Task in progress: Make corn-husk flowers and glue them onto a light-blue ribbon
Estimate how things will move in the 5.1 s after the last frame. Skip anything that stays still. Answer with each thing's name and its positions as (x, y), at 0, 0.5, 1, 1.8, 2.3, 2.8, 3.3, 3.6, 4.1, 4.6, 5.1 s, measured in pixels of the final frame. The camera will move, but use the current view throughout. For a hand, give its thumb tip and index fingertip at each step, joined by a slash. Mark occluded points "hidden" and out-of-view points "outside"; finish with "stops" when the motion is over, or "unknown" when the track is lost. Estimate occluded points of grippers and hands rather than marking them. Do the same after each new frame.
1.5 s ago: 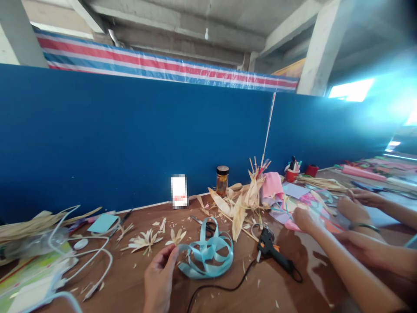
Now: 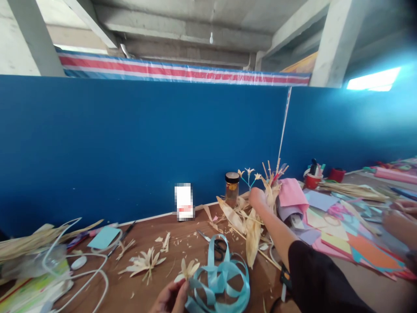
corn-husk flower on a thin stem: hidden hidden hidden (160, 261) (144, 267) (158, 267) (162, 268) (167, 273) (167, 272) (170, 270) (155, 265)
light-blue ribbon: (220, 280) (220, 280) (220, 280) (222, 285) outside outside stops
sprig of small husk flowers with blue stems: (250, 178) (249, 181) (248, 187) stops
right hand: (249, 190)/(249, 188) (246, 191)/(246, 189) (248, 194)/(248, 192) (195, 287)/(193, 285) (231, 253)/(227, 251) (236, 290)/(237, 300) outside outside outside outside (201, 284)/(196, 282)

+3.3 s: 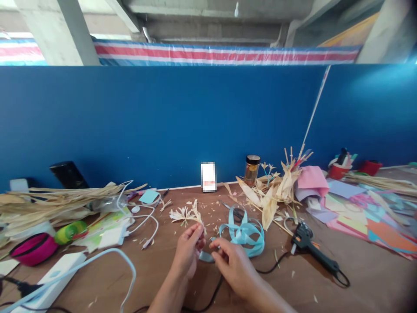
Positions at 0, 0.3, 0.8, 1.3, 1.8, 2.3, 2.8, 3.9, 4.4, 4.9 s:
corn-husk flower on a thin stem: (197, 216) (200, 219) (201, 219) (202, 218) (192, 213) (194, 214) (198, 218) (207, 220) (210, 219) (211, 218)
light-blue ribbon: (242, 235) (242, 235) (242, 235) (242, 235) (242, 235) (239, 237) (244, 234) (250, 225) (253, 223) (254, 222)
left hand: (203, 227)/(203, 227) (205, 228)/(205, 228) (206, 228)/(205, 228) (207, 229)/(206, 229) (196, 223)/(196, 223) (197, 227)/(197, 227) (202, 229)/(201, 230) (211, 231)/(210, 230) (212, 229)/(210, 225) (214, 229)/(212, 224)
right hand: (214, 254)/(208, 251) (215, 253)/(209, 248) (215, 254)/(208, 250) (216, 254)/(209, 251) (227, 227)/(222, 227) (212, 253)/(214, 251) (214, 246)/(212, 247) (214, 228)/(211, 231) (214, 225)/(213, 230) (215, 225)/(213, 231)

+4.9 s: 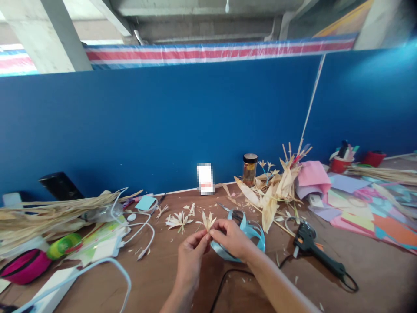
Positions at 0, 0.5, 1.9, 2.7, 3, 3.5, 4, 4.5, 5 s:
corn-husk flower on a thin stem: (208, 223) (212, 216) (199, 217) (208, 218) (207, 219) (210, 221) (207, 218) (202, 217) (204, 216)
left hand: (211, 236)/(210, 230) (217, 227)/(214, 226) unknown
right hand: (212, 231)/(211, 237) (217, 223)/(216, 230) (206, 233)/(206, 241) (215, 224)/(213, 226) (214, 225)/(211, 231) (215, 228)/(212, 232) (215, 229)/(209, 228) (211, 232)/(206, 229) (211, 232)/(206, 227)

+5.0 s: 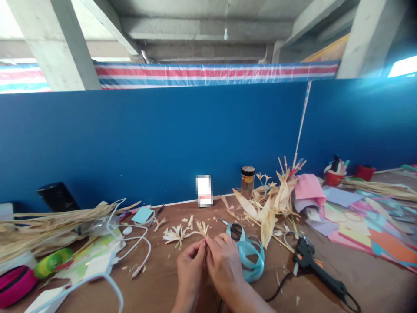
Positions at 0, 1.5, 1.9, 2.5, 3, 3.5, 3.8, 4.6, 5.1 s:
corn-husk flower on a thin stem: (203, 230) (190, 238) (188, 238) (190, 235) (202, 235) (204, 235) (204, 233) (190, 232) (189, 234)
light-blue ribbon: (247, 252) (246, 252) (247, 251) (244, 251) (245, 251) (246, 251) (245, 250) (237, 262) (245, 249)
left hand: (208, 243)/(208, 240) (199, 242)/(199, 242) (197, 239)/(196, 240) (199, 239)/(197, 243) (207, 242)/(205, 245) (208, 243)/(207, 248) (209, 243)/(208, 247) (195, 244)/(197, 246) (192, 245)/(195, 246)
right hand: (210, 247)/(204, 242) (216, 248)/(212, 250) (219, 246)/(216, 248) (204, 250)/(203, 252) (209, 246)/(209, 252) (208, 246)/(209, 253) (210, 245)/(210, 252) (221, 235)/(217, 234) (219, 265)/(220, 265)

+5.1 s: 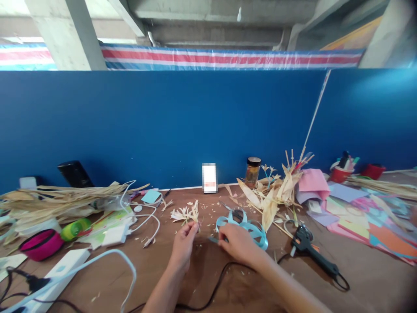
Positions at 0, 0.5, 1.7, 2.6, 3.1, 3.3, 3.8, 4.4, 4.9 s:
corn-husk flower on a thin stem: (195, 214) (195, 213) (210, 224) (209, 223) stops
left hand: (198, 224)/(200, 225) (196, 222)/(195, 221) (211, 231)/(209, 228) stops
right hand: (222, 243)/(222, 243) (216, 222)/(215, 225) (214, 226)/(211, 233) (215, 226)/(210, 233) (214, 227)/(211, 232) (215, 228)/(211, 233) (214, 228)/(210, 233) (214, 228)/(214, 231) (215, 227)/(214, 231)

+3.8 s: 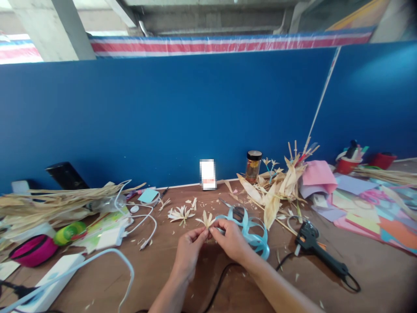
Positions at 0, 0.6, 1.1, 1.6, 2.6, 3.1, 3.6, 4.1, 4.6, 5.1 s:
corn-husk flower on a thin stem: (207, 222) (205, 221) (205, 222) (189, 213) (190, 211) (189, 211) (188, 213) (191, 213) (193, 214) (197, 214)
light-blue ribbon: (250, 233) (249, 234) (250, 234) (246, 234) (239, 233) (242, 235) (242, 236) (244, 236) stops
left hand: (209, 231)/(211, 228) (207, 230)/(208, 228) (208, 230)/(209, 230) (194, 224)/(194, 223) (194, 218)/(193, 219) (192, 222)/(193, 222) (191, 222)/(192, 222) (196, 224)/(197, 225) (197, 224)/(198, 225) (201, 225)/(202, 225)
right hand: (213, 228)/(208, 233) (213, 228)/(213, 231) (214, 227)/(213, 231) (210, 242)/(210, 242) (228, 242)/(222, 245) (213, 252)/(203, 239) (217, 251)/(207, 240) (215, 251)/(206, 240) (214, 252)/(205, 241) (212, 225)/(208, 221)

